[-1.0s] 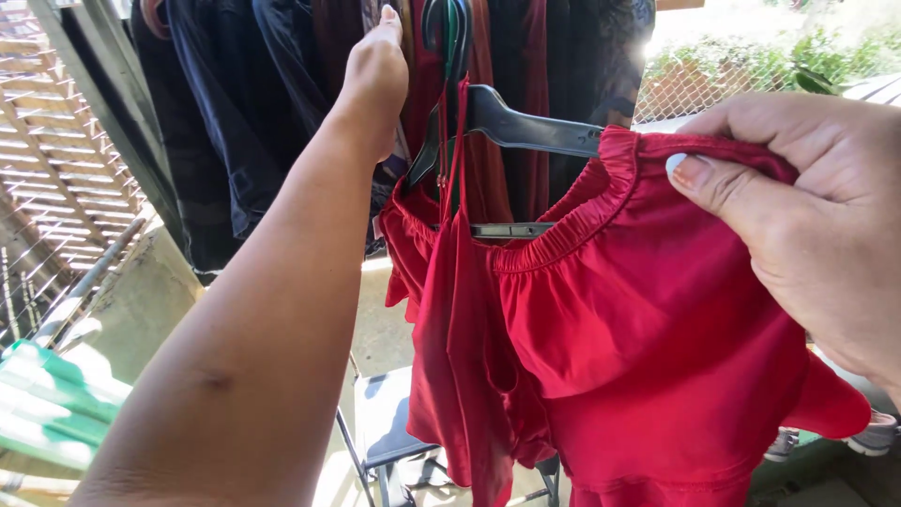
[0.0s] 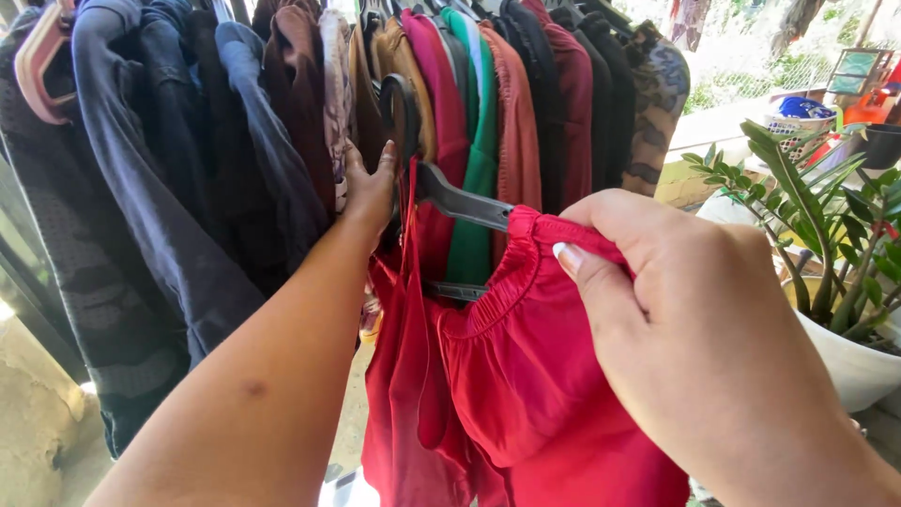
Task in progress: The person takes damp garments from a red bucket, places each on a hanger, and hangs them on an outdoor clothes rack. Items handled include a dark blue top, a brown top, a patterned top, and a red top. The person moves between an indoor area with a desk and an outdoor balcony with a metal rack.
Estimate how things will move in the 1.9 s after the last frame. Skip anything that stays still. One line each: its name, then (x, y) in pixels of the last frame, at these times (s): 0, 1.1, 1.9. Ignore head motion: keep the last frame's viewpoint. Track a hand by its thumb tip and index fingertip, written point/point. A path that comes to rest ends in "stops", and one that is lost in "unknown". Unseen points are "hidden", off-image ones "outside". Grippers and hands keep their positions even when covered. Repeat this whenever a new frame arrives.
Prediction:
red top on black hanger: (521, 373) (461, 203) (408, 210)
pale patterned top: (335, 113) (352, 100) (361, 109)
left hand: (394, 140)/(340, 125) (355, 114)/(320, 100) (327, 142)/(305, 136)
right hand: (569, 254)/(559, 237) (490, 3)/(496, 13) (337, 37)/(325, 1)

